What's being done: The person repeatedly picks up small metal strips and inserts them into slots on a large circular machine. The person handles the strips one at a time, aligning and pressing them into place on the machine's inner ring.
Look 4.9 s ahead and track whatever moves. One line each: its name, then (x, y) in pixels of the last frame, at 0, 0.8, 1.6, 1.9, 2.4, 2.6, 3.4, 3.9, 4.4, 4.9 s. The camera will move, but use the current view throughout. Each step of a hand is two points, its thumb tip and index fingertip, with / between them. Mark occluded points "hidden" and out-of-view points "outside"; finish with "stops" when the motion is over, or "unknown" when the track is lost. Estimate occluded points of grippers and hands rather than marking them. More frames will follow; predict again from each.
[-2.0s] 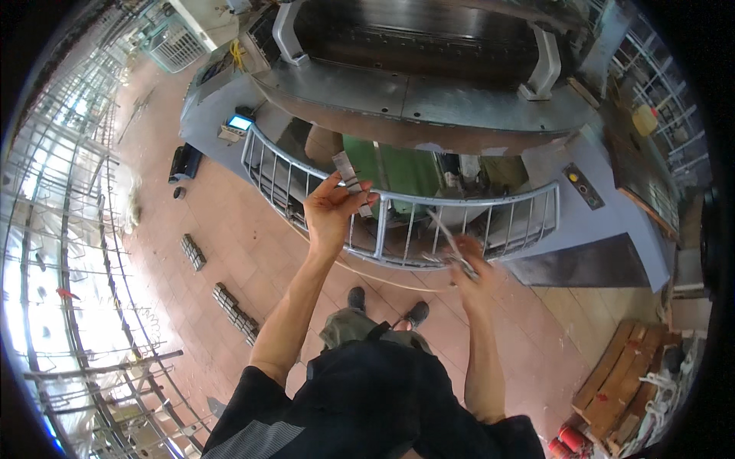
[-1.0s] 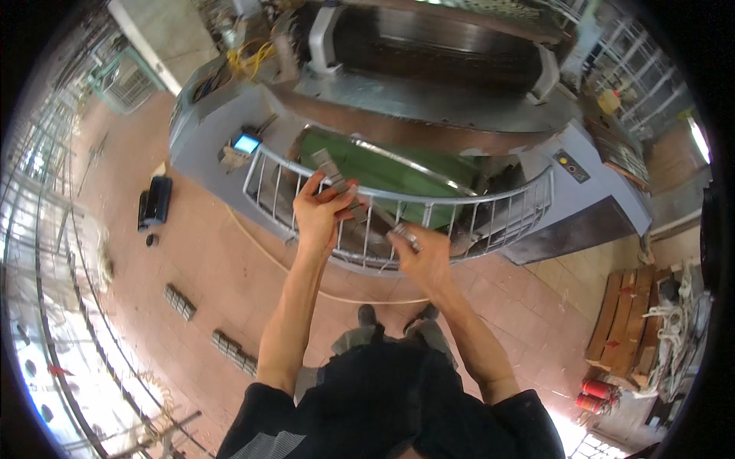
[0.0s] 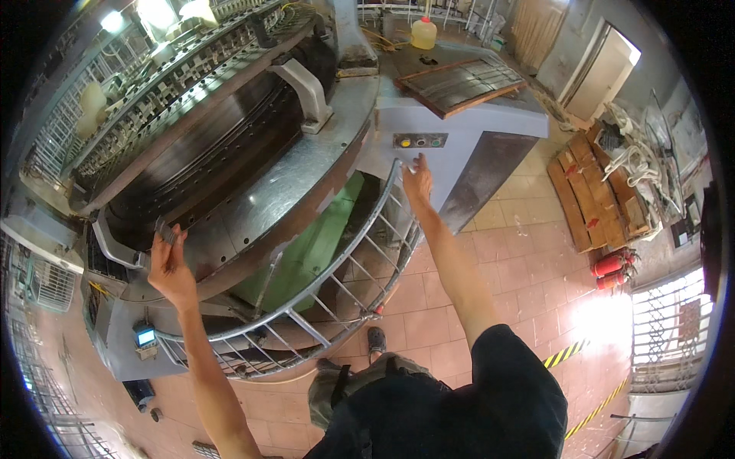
bundle of thin metal strips: (165, 234) (180, 226) (194, 218) (198, 218) (197, 218) (194, 217) (199, 215) (177, 224) (198, 274) (229, 315)
left hand: (176, 239)/(163, 223) (184, 231)/(173, 219) (191, 232)/(183, 218) (193, 232)/(186, 218) (193, 233)/(187, 218) (192, 232)/(183, 219) (194, 234)/(186, 221) (188, 235)/(177, 223) (204, 286)/(194, 265) (229, 316)/(233, 303)
right hand: (403, 166)/(416, 157) (399, 152)/(430, 138) (398, 151)/(430, 138) (397, 149)/(427, 135) (399, 150)/(433, 137) (398, 151)/(434, 138) (396, 150)/(433, 136) (327, 201)/(322, 189) (228, 319)/(220, 309) (217, 298)/(222, 300)

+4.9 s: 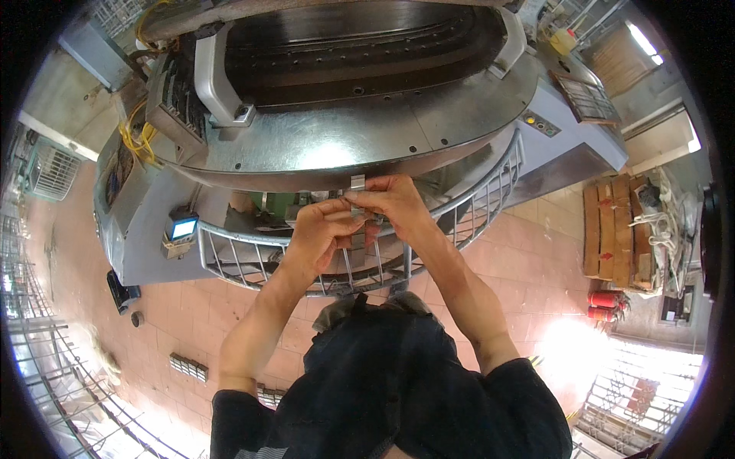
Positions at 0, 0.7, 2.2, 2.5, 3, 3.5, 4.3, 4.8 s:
bundle of thin metal strips: (358, 218) (365, 236) (382, 233) (421, 239) (485, 256) (511, 266) (429, 126) (333, 85)
left hand: (361, 219)/(364, 205) (370, 249)/(375, 225) (386, 246)/(391, 221) (421, 253)/(428, 229) (485, 270)/(494, 246) (514, 276)/(520, 256) (438, 138)/(428, 108) (333, 73)/(332, 67)
right hand: (351, 193)/(351, 198) (357, 203)/(358, 209) (380, 201)/(378, 202) (428, 205)/(419, 209) (496, 233)/(491, 221) (527, 241)/(520, 232) (437, 174)/(449, 127) (342, 91)/(345, 85)

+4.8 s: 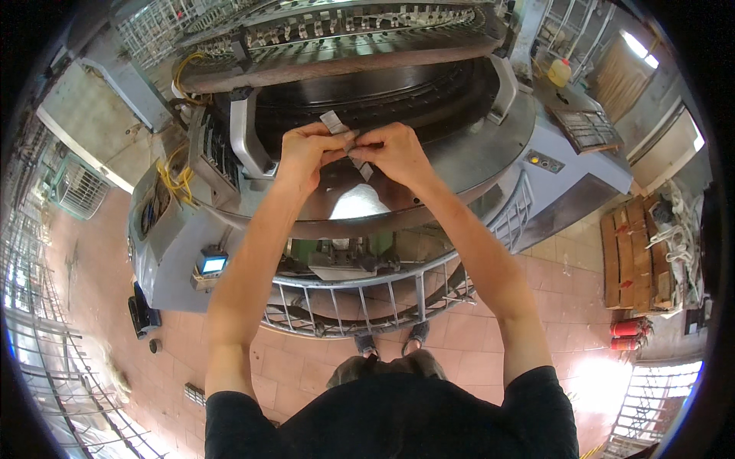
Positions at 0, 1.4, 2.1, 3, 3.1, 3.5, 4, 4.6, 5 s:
thin metal strip: hidden (364, 98) (364, 95) (365, 96) (365, 96) (361, 97) (362, 111) (360, 85) (358, 79)
left hand: (347, 134)/(346, 129) (333, 121)/(344, 109) (338, 117)/(344, 114) (338, 117)/(347, 112) (337, 115)/(346, 111) (330, 118)/(342, 114) (338, 117)/(354, 102) (331, 108)/(338, 104) (331, 108)/(339, 104)
right hand: (355, 150)/(357, 144) (365, 104)/(367, 108) (366, 104)/(367, 106) (367, 104)/(369, 105) (365, 104)/(368, 106) (360, 112)/(370, 121) (369, 125)/(374, 130) (367, 104)/(364, 100) (357, 81)/(373, 86)

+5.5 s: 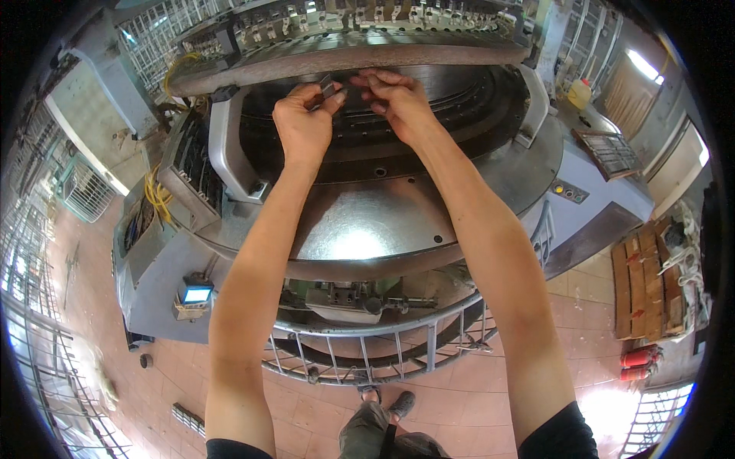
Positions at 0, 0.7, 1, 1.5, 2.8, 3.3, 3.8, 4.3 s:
bundle of thin metal strips: (325, 92) (372, 126) (364, 124) (365, 108) hidden hidden hidden hidden
left hand: (338, 97)/(337, 88) (367, 107)/(365, 106) (356, 105)/(357, 102) (355, 112)/(362, 101) (358, 122)/(368, 114) (357, 123)/(368, 117) stops
right hand: (369, 81)/(360, 74) (370, 134)/(375, 135) (386, 117)/(385, 125) stops

